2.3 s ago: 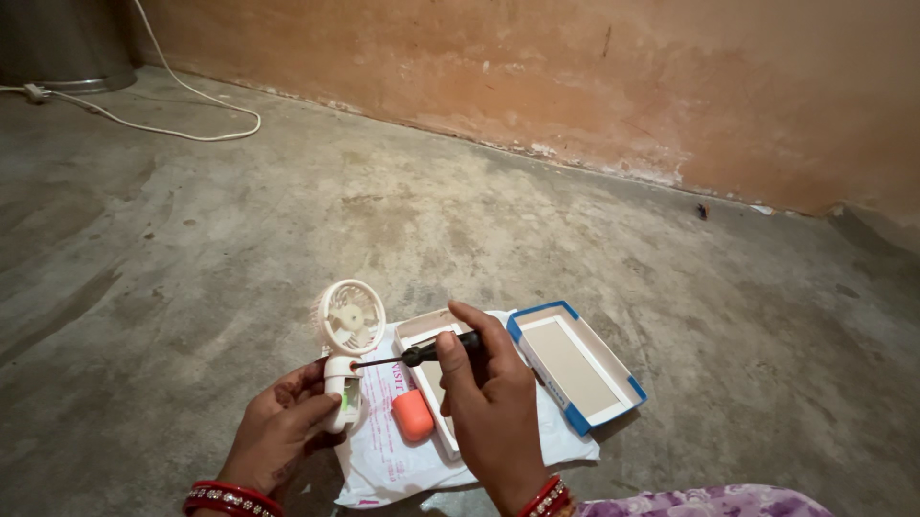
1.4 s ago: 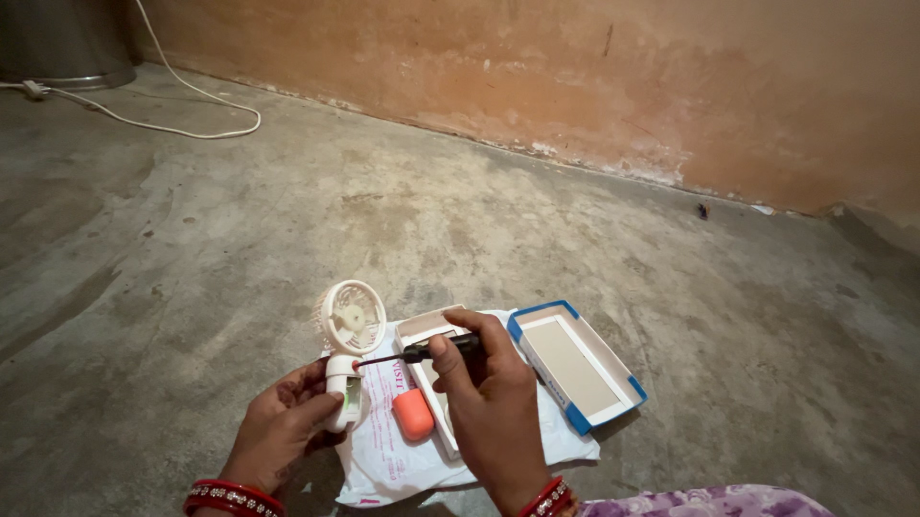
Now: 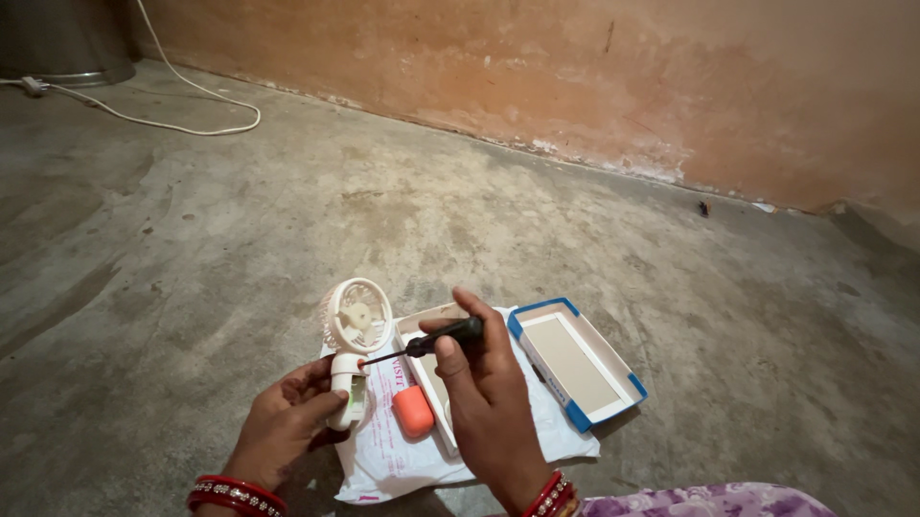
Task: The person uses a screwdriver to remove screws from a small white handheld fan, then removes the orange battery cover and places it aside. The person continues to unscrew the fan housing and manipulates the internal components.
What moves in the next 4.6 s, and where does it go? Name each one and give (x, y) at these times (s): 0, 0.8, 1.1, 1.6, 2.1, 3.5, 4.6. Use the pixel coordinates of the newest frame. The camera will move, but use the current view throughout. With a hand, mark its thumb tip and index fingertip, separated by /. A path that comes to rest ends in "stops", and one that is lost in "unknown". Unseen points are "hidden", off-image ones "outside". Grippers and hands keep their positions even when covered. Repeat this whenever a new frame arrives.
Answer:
right hand: (442, 344)/(453, 298) (459, 340)/(469, 291) (456, 334)/(460, 300) (465, 330)/(471, 298) (461, 329)/(468, 300) (449, 338)/(469, 290) (422, 348)/(447, 342)

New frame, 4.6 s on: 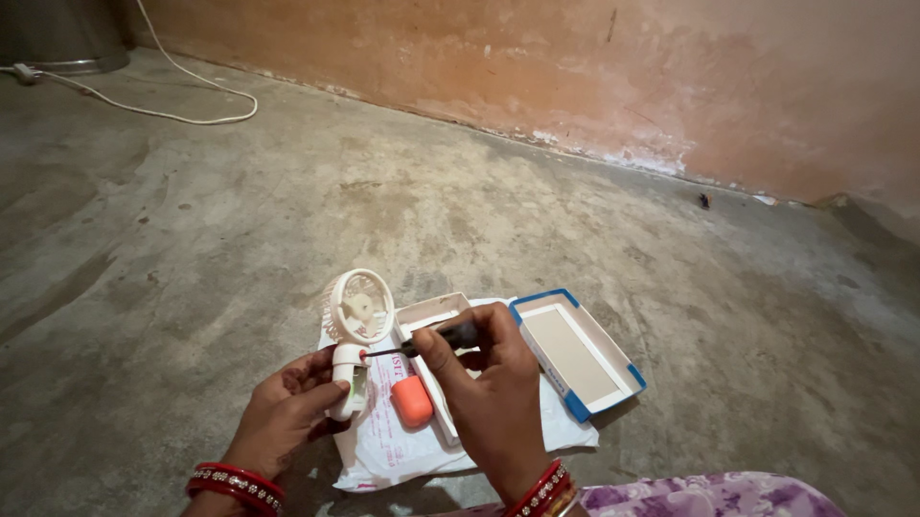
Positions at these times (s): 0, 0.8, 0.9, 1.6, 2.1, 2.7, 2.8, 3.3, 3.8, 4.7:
small white handheld fan: (354, 342) (327, 327) (323, 325) (332, 312) (331, 313) (331, 312) (330, 311) (329, 313) (342, 314) (345, 321)
black-handled screwdriver: (415, 346) (423, 326) (420, 331) (418, 334) (423, 333) (420, 325) (417, 335) (414, 338) (423, 313) (408, 314)
left hand: (340, 381)/(348, 359) (315, 359)/(330, 341) (314, 356)/(331, 338) (320, 340)/(333, 330) (318, 341)/(334, 327) (317, 339)/(332, 328) (317, 341)/(333, 326) (317, 339)/(331, 328) (333, 344)/(341, 327) (337, 351)/(340, 334)
right hand: (422, 336)/(448, 331) (457, 321)/(460, 317) (452, 323)/(456, 319) (454, 325)/(458, 316) (465, 323)/(463, 317) (458, 320)/(456, 315) (456, 325)/(455, 320) (452, 327)/(451, 322) (449, 317)/(461, 302) (443, 313)/(453, 272)

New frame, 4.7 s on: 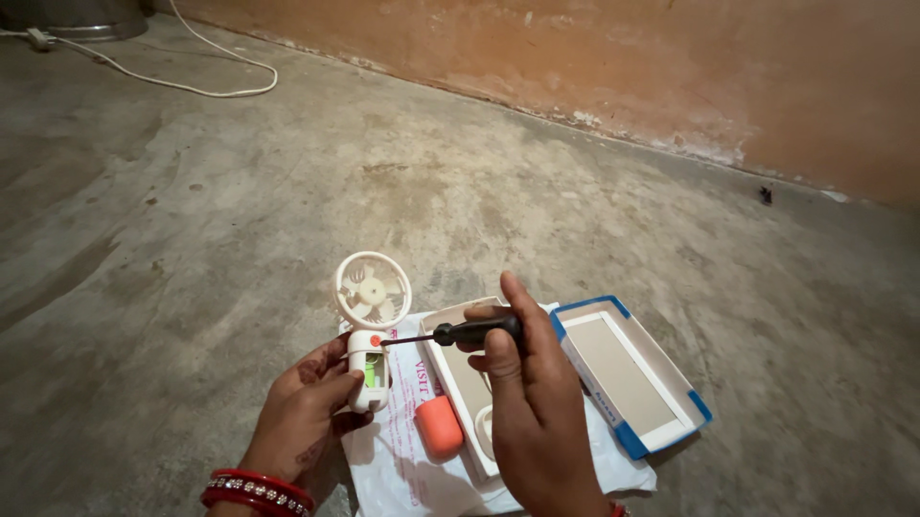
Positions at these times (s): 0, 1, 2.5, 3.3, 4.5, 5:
black-handled screwdriver: (450, 335) (459, 352) (463, 372) (443, 341) (469, 342) (462, 345)
left hand: (359, 366)/(363, 344) (357, 388)/(374, 357) (382, 352)/(372, 335) (358, 338)/(366, 334) (368, 353)/(382, 346) (373, 354)/(387, 348)
right hand: (495, 338)/(505, 283) (491, 339)/(517, 284) (513, 333)/(486, 352) (473, 356)/(495, 308) (515, 326)/(546, 304) (511, 328)/(527, 322)

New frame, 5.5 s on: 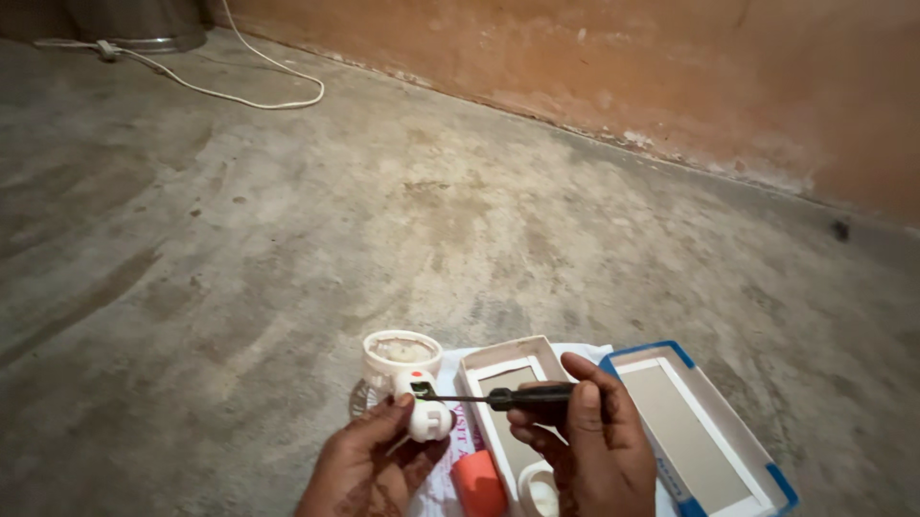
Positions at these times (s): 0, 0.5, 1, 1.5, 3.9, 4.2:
small white handheld fan: (408, 379) (406, 378) (395, 375) (387, 371) (415, 385) (419, 386)
black-handled screwdriver: (503, 399) (500, 401) (487, 400) (508, 388) (480, 417) (474, 420)
left hand: (399, 400)/(418, 392) (395, 400)/(413, 391) (396, 392)/(406, 381) (387, 389)/(402, 384) (419, 403)/(436, 393) (420, 403)/(435, 393)
right hand: (589, 388)/(569, 368) (576, 392)/(563, 365) (535, 404)/(545, 375) (576, 380)/(568, 372) (533, 377)/(513, 390) (518, 383)/(504, 392)

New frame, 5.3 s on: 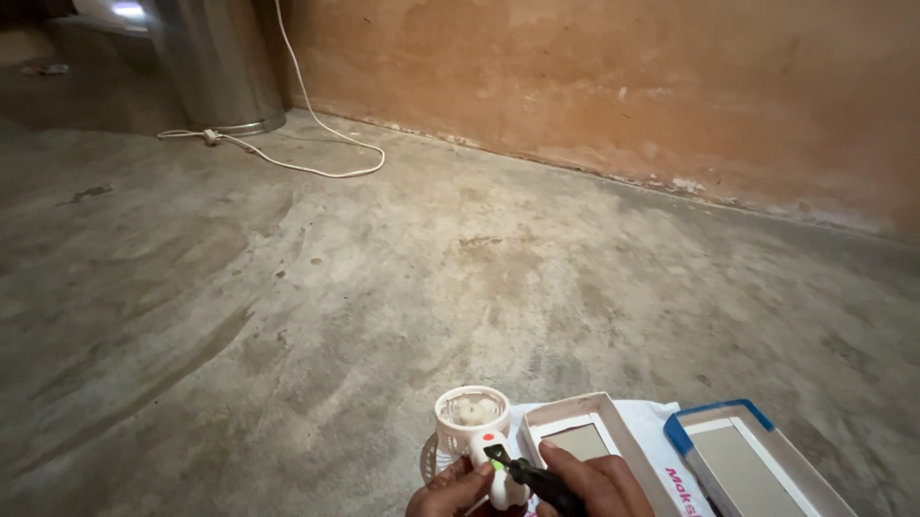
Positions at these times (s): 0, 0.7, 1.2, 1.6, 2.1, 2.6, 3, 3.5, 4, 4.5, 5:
black-handled screwdriver: (526, 472) (527, 473) (536, 472) (522, 476) (553, 462) (549, 470) (537, 478) (528, 477) (523, 471) (512, 474) (516, 476)
left hand: (485, 466)/(501, 451) (478, 467)/(486, 439) (478, 472)/(488, 447) (476, 473)/(487, 450) (463, 460)/(488, 447) (475, 464)/(493, 445) (481, 463)/(497, 440) (482, 470)/(501, 445) (473, 466)/(499, 447) (464, 461)/(488, 439) (468, 466)/(489, 443)
right hand: (543, 489)/(551, 449) (545, 496)/(567, 474) (568, 499)/(575, 451) (541, 492)/(541, 462) (599, 487)/(622, 444) (612, 447)/(589, 456) (586, 454)/(563, 471) (561, 470)/(548, 465) (557, 496)/(556, 462) (554, 483)/(546, 476) (550, 496)/(546, 484)

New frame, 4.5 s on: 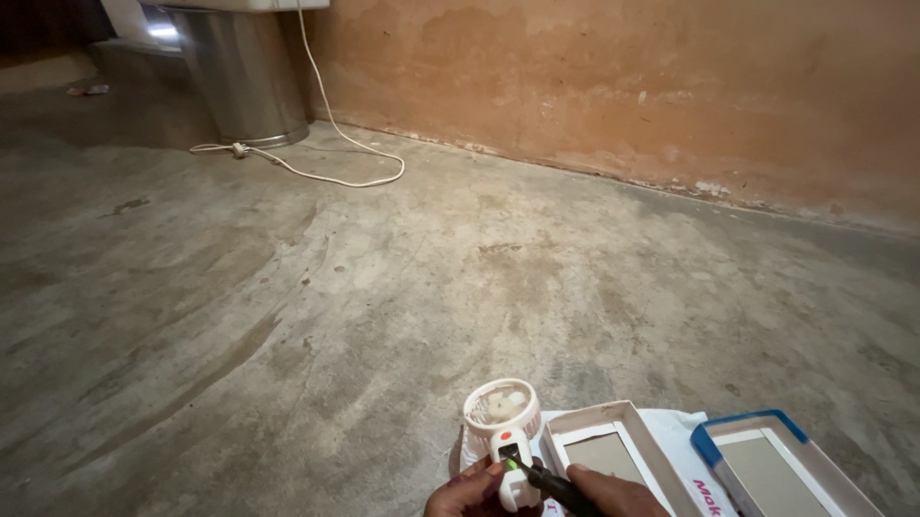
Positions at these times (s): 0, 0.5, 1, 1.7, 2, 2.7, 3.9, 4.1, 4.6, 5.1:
small white handheld fan: (506, 438) (508, 438) (499, 440) (504, 441) (505, 442) (511, 438) (517, 448) stops
black-handled screwdriver: (540, 477) (545, 479) (546, 483) (545, 484) (542, 486) (550, 485) (562, 494) stops
left hand: (493, 462)/(516, 441) (497, 467)/(517, 444) (498, 471)/(516, 447) (503, 473)/(523, 455) (508, 474)/(526, 453) (509, 470)/(524, 451) (509, 472)/(522, 467) stops
right hand: (584, 487)/(575, 479) (580, 499)/(575, 487) (575, 512)/(595, 489) (566, 503)/(593, 497) outside/(595, 504) outside/(572, 496) outside/(579, 501) outside/(576, 502) outside/(581, 505) outside/(574, 507)

